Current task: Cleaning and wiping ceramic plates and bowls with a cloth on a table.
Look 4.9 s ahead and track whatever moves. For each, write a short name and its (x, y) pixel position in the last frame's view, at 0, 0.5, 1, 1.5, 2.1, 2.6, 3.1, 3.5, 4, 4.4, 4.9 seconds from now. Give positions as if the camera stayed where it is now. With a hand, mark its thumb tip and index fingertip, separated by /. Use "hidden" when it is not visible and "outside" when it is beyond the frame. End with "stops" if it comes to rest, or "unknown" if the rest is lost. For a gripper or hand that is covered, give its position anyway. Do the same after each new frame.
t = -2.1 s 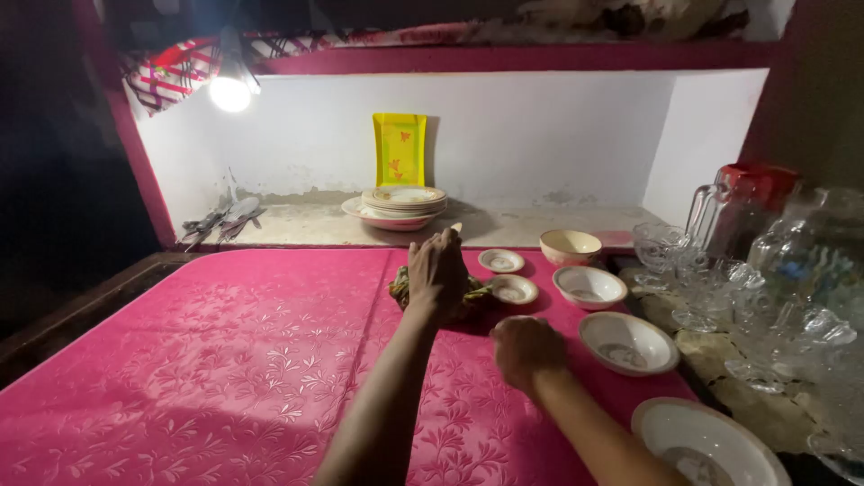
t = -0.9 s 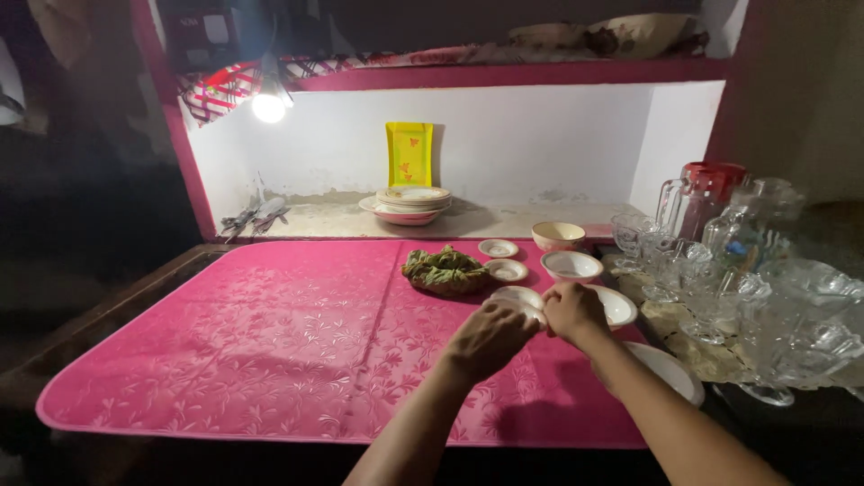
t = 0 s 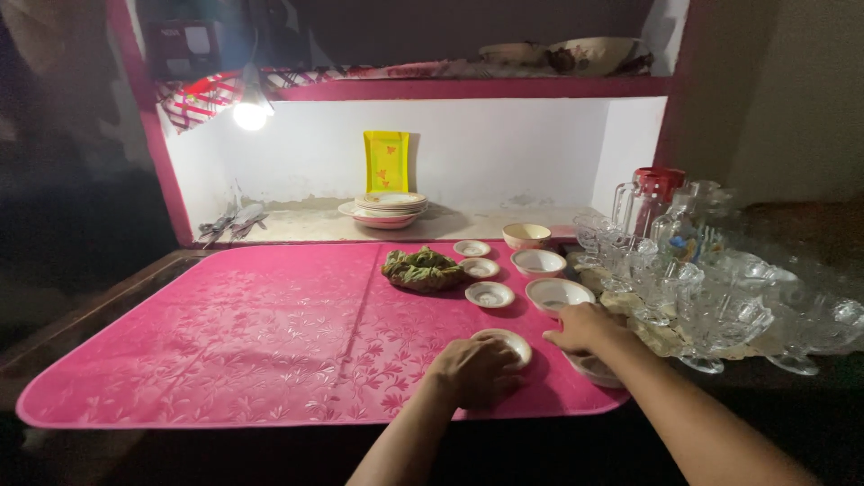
small white saucer with beige rim: (502, 348) (508, 348) (510, 355) (518, 396) stops
left hand: (524, 383)/(511, 369) (522, 376)/(518, 372) (525, 396)/(503, 384) (513, 352)/(485, 342) (460, 286)/(447, 274) (387, 263)/(390, 238) (361, 235)/(364, 220) (353, 228)/(356, 217) (352, 233)/(356, 221) (350, 228)/(353, 216) (341, 225)/(345, 218)
right hand: (545, 340)/(563, 329) (553, 322)/(563, 332) (555, 310)/(564, 318) (513, 296)/(523, 300) (495, 281)/(507, 288) (432, 265)/(439, 261) (390, 216)/(396, 204) (383, 223)/(380, 212) (386, 228)/(375, 218) (383, 220)/(380, 216) (388, 218)/(384, 217)

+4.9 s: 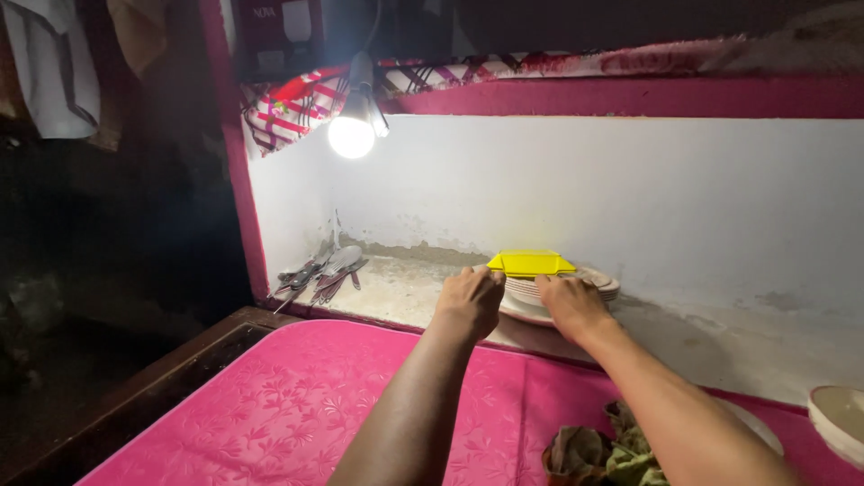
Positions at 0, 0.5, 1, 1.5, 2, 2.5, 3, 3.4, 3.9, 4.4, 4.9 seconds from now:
stack of floral ceramic plates: (547, 292) (553, 288) (584, 303) (606, 315) (647, 341) outside outside outside outside outside outside
small floral plate with beige rim: (574, 275) hidden hidden hidden hidden hidden outside outside outside outside outside
left hand: (484, 303)/(490, 290) (498, 308)/(499, 288) (534, 327)/(527, 292) (559, 320)/(563, 295) (589, 312)/(586, 311) (506, 457)/(486, 464) outside outside outside outside outside
right hand: (556, 295)/(547, 291) (598, 290)/(580, 281) (651, 301)/(612, 290) (679, 315)/(637, 304) (731, 346)/(677, 321) outside outside outside outside outside outside

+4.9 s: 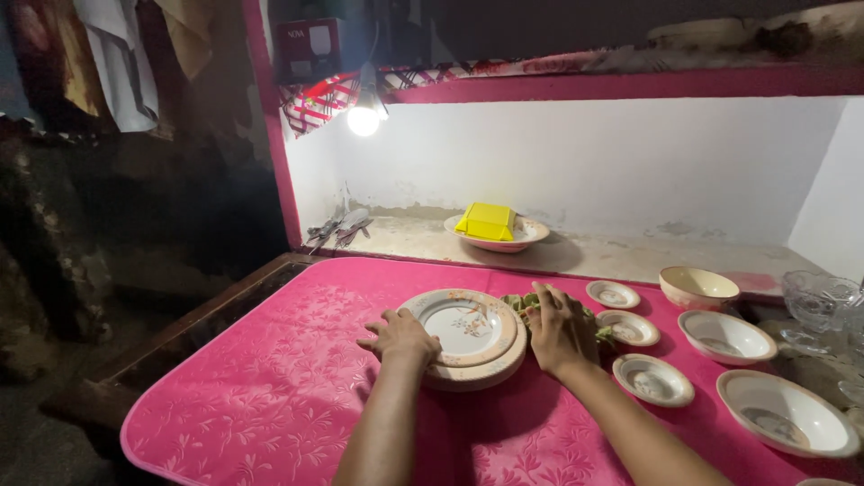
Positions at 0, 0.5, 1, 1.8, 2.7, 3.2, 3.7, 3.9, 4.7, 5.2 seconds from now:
small floral plate with beige rim: (460, 328) (459, 328) (461, 313) (490, 274) (488, 269) (484, 267) (480, 254) (490, 258) (494, 256) (463, 236)
green patterned cloth: (560, 321) (566, 321) (540, 261) (482, 257) (479, 237) (514, 248) (498, 256) (527, 255) (534, 262) (475, 260)
left hand: (436, 341)/(395, 311) (418, 324)/(396, 309) (426, 280)/(410, 276) (448, 254)/(455, 240) (441, 234)/(467, 232) (450, 233)/(470, 223) (441, 221)/(459, 213) (462, 223)/(477, 215) (466, 226)/(479, 218) (418, 204)/(439, 209)
right hand: (529, 308)/(539, 282) (539, 334)/(548, 295) (561, 275)/(572, 262) (460, 290)/(460, 258) (447, 280)/(450, 253) (490, 269)/(485, 233) (480, 288)/(471, 257) (500, 272)/(499, 234) (505, 270)/(509, 237) (457, 280)/(453, 280)

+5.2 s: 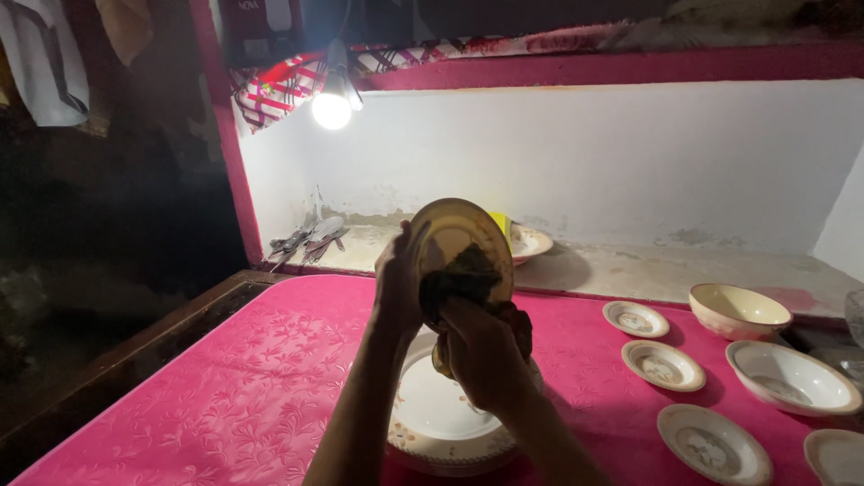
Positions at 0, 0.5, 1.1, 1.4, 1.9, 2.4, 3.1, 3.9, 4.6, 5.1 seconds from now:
small floral plate with beige rim: (459, 266) (504, 309) (460, 282) (464, 289) (462, 303) (563, 337) (638, 321) (547, 279) (624, 329) (593, 332)
green patterned cloth: (473, 294) (558, 271) (463, 293) (462, 300) (538, 287) (567, 267) (697, 269) (643, 311) (725, 288) (683, 317)
left hand: (401, 224)/(427, 230) (478, 244)/(495, 249) (349, 248)/(436, 237) (397, 267)/(436, 266) (396, 270)/(420, 256) (479, 268)/(497, 275) (557, 249)/(584, 245) (506, 261)/(507, 248) (558, 247)/(552, 303) (509, 256)/(523, 289)
right hand: (451, 324)/(446, 323) (543, 276)/(541, 234) (438, 323)/(420, 304) (434, 343)/(409, 316) (504, 300)/(501, 260) (514, 301)/(508, 253) (695, 312)/(679, 264) (595, 345)/(591, 329) (715, 266)/(694, 276) (667, 282)/(655, 317)

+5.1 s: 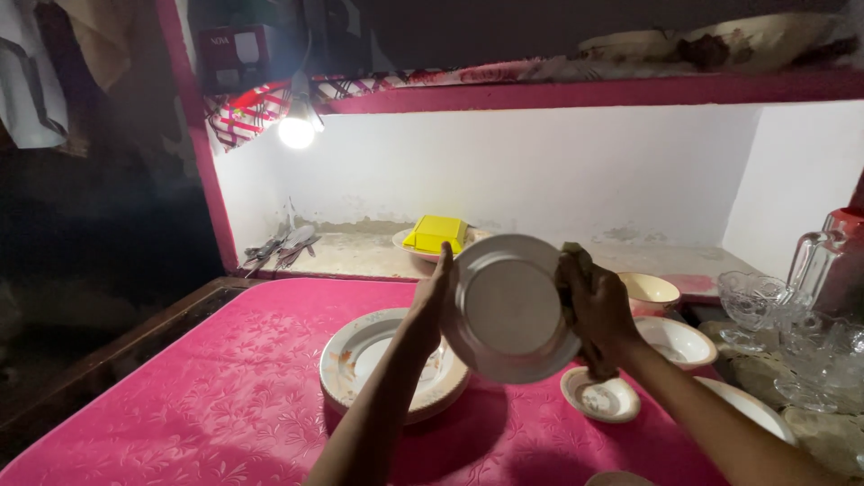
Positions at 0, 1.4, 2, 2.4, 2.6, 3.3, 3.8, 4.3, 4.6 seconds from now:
small floral plate with beige rim: (513, 308) (506, 295) (527, 284) (506, 279) (496, 278) (516, 307) (532, 319) (503, 306) (527, 328)
green patterned cloth: (581, 290) (571, 274) (599, 296) (583, 279) (540, 305) (541, 320) (550, 296) (524, 277) (526, 301)
left hand: (442, 248)/(459, 276) (442, 247)/(463, 273) (482, 225)/(488, 243) (450, 249)/(465, 272) (437, 253)/(458, 266) (483, 247)/(490, 277) (499, 247)/(507, 272) (470, 243)/(485, 274) (477, 257)/(490, 285)
right hand: (566, 262)/(562, 293) (553, 250)/(568, 265) (592, 255)/(585, 291) (551, 317)/(552, 286) (509, 360)/(508, 317) (554, 297)/(545, 274) (541, 273)/(533, 260) (501, 316)/(505, 287) (551, 273)/(538, 246)

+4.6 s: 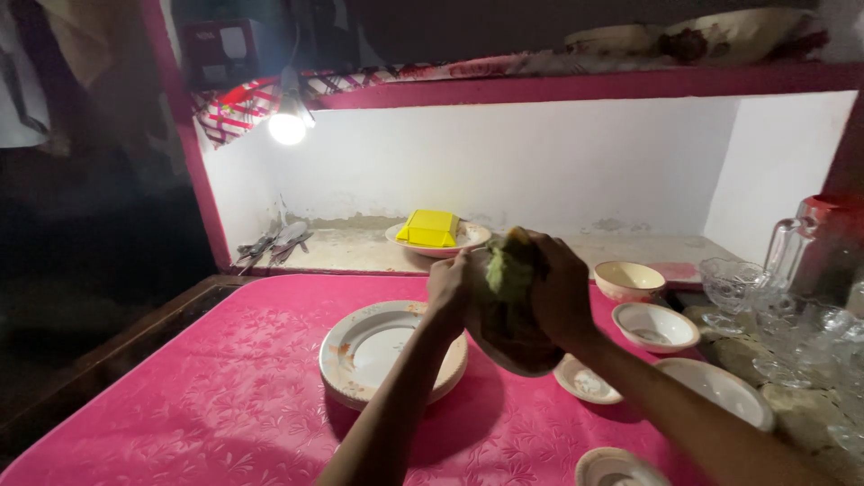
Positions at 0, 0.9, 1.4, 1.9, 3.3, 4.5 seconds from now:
small floral plate with beige rim: (513, 313) (498, 310) (498, 303) (498, 300) (476, 287) (495, 315)
green patterned cloth: (512, 286) (501, 275) (511, 260) (518, 278) (504, 306) (521, 280)
left hand: (463, 246)/(476, 273) (457, 238)/(465, 275) (470, 226)/(480, 267) (468, 232)/(475, 270) (424, 235)/(459, 274) (473, 234)/(480, 278)
right hand: (535, 257)/(522, 233) (502, 294)/(490, 256) (484, 309)/(485, 266) (509, 282)/(509, 273) (500, 315)/(506, 277) (523, 285)/(522, 254)

